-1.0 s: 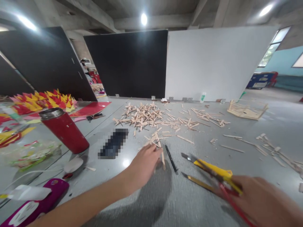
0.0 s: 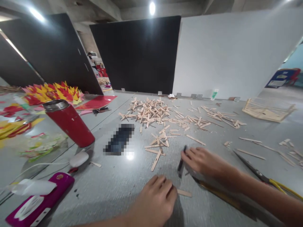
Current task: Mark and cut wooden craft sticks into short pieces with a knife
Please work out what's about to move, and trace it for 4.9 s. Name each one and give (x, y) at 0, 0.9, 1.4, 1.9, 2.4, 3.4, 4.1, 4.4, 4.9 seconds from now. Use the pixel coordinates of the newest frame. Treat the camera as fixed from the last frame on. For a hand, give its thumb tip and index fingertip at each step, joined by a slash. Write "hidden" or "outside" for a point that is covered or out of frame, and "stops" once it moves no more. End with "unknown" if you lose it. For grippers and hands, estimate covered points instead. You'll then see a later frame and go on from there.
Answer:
black pen: (182, 160) (216, 174) (203, 169) (203, 170) (200, 170) (200, 161) (202, 169) stops
slim gold craft knife: (220, 195) (220, 158) stops
plain wooden craft stick: (182, 192) (182, 180) (178, 180) (177, 179) stops
left hand: (171, 198)/(172, 193) (176, 199)/(181, 193) (172, 197)/(179, 192) (176, 199)/(179, 189) (175, 208)/(181, 197) (174, 207)/(180, 196) stops
right hand: (190, 156)/(183, 157) (189, 179)/(196, 186) (179, 179)/(192, 184) (180, 175)/(196, 186) (180, 175)/(196, 185) (183, 167)/(198, 179) (182, 175)/(196, 185) stops

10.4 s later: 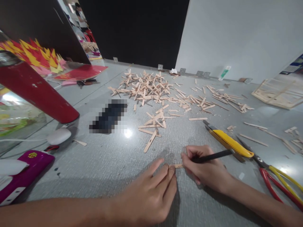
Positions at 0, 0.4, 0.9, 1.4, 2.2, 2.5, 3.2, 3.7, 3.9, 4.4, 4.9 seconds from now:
black pen: (209, 158) (209, 157) (209, 157) (208, 157) (205, 158) stops

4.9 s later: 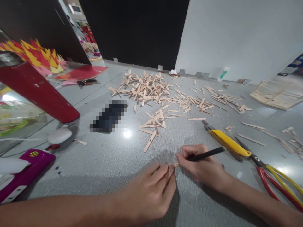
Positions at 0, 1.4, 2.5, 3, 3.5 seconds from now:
black pen: (203, 156) (210, 153) (213, 158) stops
plain wooden craft stick: (176, 165) (177, 167) (181, 168) (186, 156) (192, 174)
left hand: (171, 186)/(175, 175) (173, 188)/(182, 181) (167, 167)/(169, 175) (176, 164)/(173, 174) (187, 178)/(183, 176)
right hand: (177, 156)/(192, 166) (180, 150)/(193, 163) (244, 147)/(230, 145) (275, 180)/(268, 187) unknown

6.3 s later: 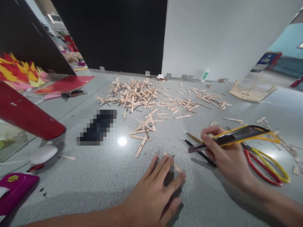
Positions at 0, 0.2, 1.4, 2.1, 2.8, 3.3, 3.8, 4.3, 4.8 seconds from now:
yellow utility knife: (234, 137) (237, 130) (211, 149) (221, 149) (219, 146) (221, 166) (215, 163) (216, 169) (216, 171)
left hand: (177, 203)/(186, 177) (176, 202)/(185, 177) (173, 199)/(184, 176) (176, 200)/(186, 176) (175, 200)/(186, 176) (177, 204)/(187, 174) (177, 204)/(187, 173) (178, 206)/(190, 177) (182, 207)/(188, 174)
right hand: (201, 133)/(207, 139) (209, 124)/(216, 128) (203, 132)/(209, 158) (219, 123)/(212, 140) (190, 153)/(197, 157) (183, 160)/(183, 164) (181, 161)/(180, 167) (179, 162)/(184, 171) (179, 161)/(185, 172)

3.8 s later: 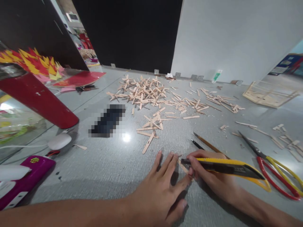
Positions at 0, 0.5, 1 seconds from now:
yellow utility knife: (225, 167) (226, 173) (226, 175)
right hand: (188, 161)/(187, 167) (186, 162)/(190, 172) (186, 161)/(192, 173)

